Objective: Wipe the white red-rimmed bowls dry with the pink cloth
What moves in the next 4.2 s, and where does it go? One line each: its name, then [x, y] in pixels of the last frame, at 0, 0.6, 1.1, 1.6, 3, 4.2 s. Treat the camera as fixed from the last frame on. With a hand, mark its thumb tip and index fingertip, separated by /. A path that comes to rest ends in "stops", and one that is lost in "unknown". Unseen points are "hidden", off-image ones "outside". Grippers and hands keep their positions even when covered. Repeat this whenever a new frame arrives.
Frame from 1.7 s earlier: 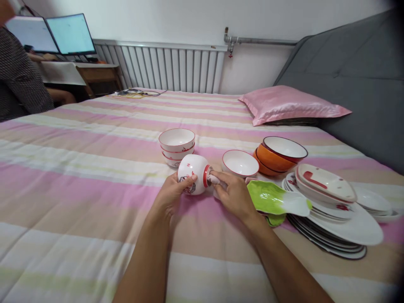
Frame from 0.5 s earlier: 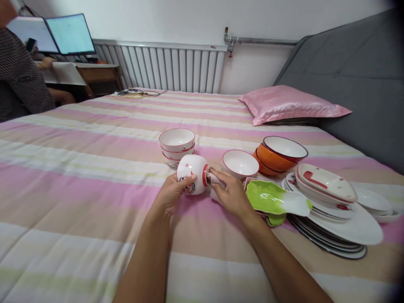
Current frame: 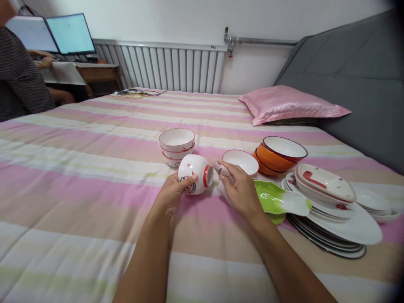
white red-rimmed bowl: [195, 174] [195, 175] [192, 172] [191, 172] [198, 175] [204, 179]
pink cloth: [222, 176] [212, 177] [205, 181] [206, 182] [218, 183] [223, 192]
left hand: [201, 176]/[199, 171] [201, 176]/[200, 170] [196, 172]/[195, 168] [196, 171]/[195, 168] [205, 180]/[202, 175] [213, 194]/[209, 185]
right hand: [224, 175]/[216, 161] [219, 181]/[207, 169] [214, 189]/[198, 176] [215, 192]/[199, 184] [222, 179]/[212, 169] [220, 175]/[212, 164]

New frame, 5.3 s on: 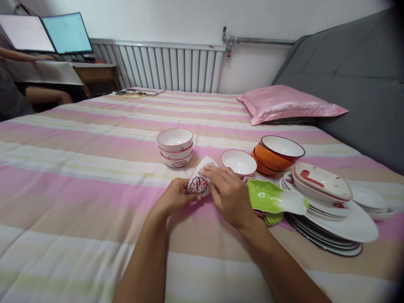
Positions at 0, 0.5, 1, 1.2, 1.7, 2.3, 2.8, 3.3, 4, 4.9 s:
white red-rimmed bowl: [201, 178] [198, 187] [204, 189] [203, 190] [202, 175] [203, 185] [199, 185] [196, 184] [198, 179] [197, 169]
pink cloth: [207, 172] [206, 174] [224, 201] [222, 202] [195, 180] [215, 179] [209, 171] [200, 177] [217, 199] [211, 178]
left hand: [203, 199]/[204, 195] [209, 199]/[205, 193] [212, 204]/[212, 196] [211, 203]/[210, 196] [205, 198]/[202, 194] [204, 200]/[206, 189] [207, 197]/[205, 188] [206, 193]/[205, 184] [195, 169]/[200, 177] [191, 167]/[188, 179]
right hand: [213, 182]/[200, 172] [211, 184]/[196, 175] [220, 174]/[210, 168] [217, 177]/[206, 170] [199, 195]/[185, 188] [216, 175]/[204, 169] [211, 180]/[198, 171] [206, 184]/[192, 176] [216, 172]/[210, 161] [192, 198]/[180, 199]

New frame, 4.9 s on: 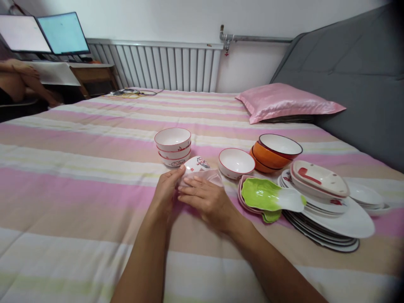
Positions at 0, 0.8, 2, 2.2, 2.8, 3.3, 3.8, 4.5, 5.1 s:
white red-rimmed bowl: [194, 168] [191, 176] [194, 166] [194, 172] [200, 170] [190, 179] [188, 175] [190, 181] [198, 184]
pink cloth: [208, 178] [210, 193] [207, 176] [215, 171] [213, 184] [208, 197] [204, 174] [207, 200] [219, 198]
left hand: [188, 167]/[186, 178] [182, 163]/[189, 166] [186, 164]/[191, 172] [184, 164]/[193, 170] [195, 174]/[198, 179] [187, 167]/[187, 176] [185, 167]/[185, 176] [190, 169]/[188, 180] [192, 170]/[186, 186]
right hand: [190, 198]/[177, 198] [210, 173]/[209, 162] [191, 195]/[177, 192] [201, 184]/[187, 177] [212, 173]/[212, 161] [206, 175]/[204, 166] [195, 192]/[182, 190] [205, 177]/[200, 170] [217, 168]/[211, 165]

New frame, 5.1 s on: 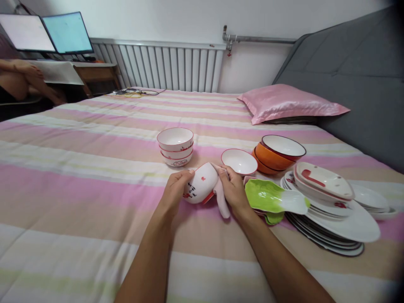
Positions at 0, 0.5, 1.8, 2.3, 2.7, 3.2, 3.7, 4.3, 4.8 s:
pink cloth: [222, 199] [209, 199] [215, 191] [215, 198] [219, 201] [219, 208] [221, 212] stops
left hand: [195, 170]/[189, 186] [196, 172]/[191, 186] [197, 178]/[194, 187] [199, 173]/[199, 182] stops
right hand: [220, 168]/[214, 165] [207, 180]/[196, 169] [211, 176]/[201, 165] [214, 174]/[206, 163] [221, 171]/[213, 165] [213, 177]/[208, 175] [215, 181]/[208, 182] stops

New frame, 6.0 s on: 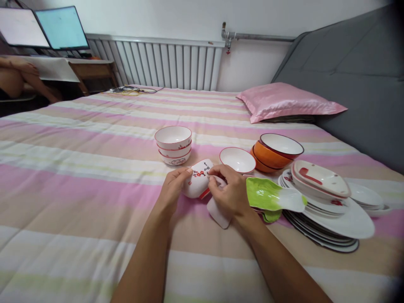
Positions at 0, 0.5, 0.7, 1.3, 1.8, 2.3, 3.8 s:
left hand: [194, 170]/[196, 178] [197, 172]/[199, 179] [200, 172]/[199, 182] stops

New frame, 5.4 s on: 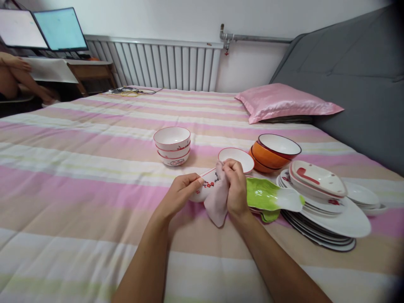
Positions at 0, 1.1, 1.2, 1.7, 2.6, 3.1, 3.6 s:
white red-rimmed bowl: [205, 185] [197, 181] [196, 181] [194, 183] [202, 177] [206, 177] [200, 183]
pink cloth: [217, 200] [207, 188] [205, 187] [197, 178] [211, 176] [218, 175] [210, 175]
left hand: [205, 179]/[198, 191] [197, 172]/[193, 184] [197, 172]/[192, 184] [194, 175]/[193, 183] [187, 182]/[189, 184] [197, 178]/[195, 184] [197, 175]/[195, 184]
right hand: [228, 168]/[226, 171] [205, 176]/[206, 157] [203, 179]/[204, 158] [196, 200]/[189, 165] unknown

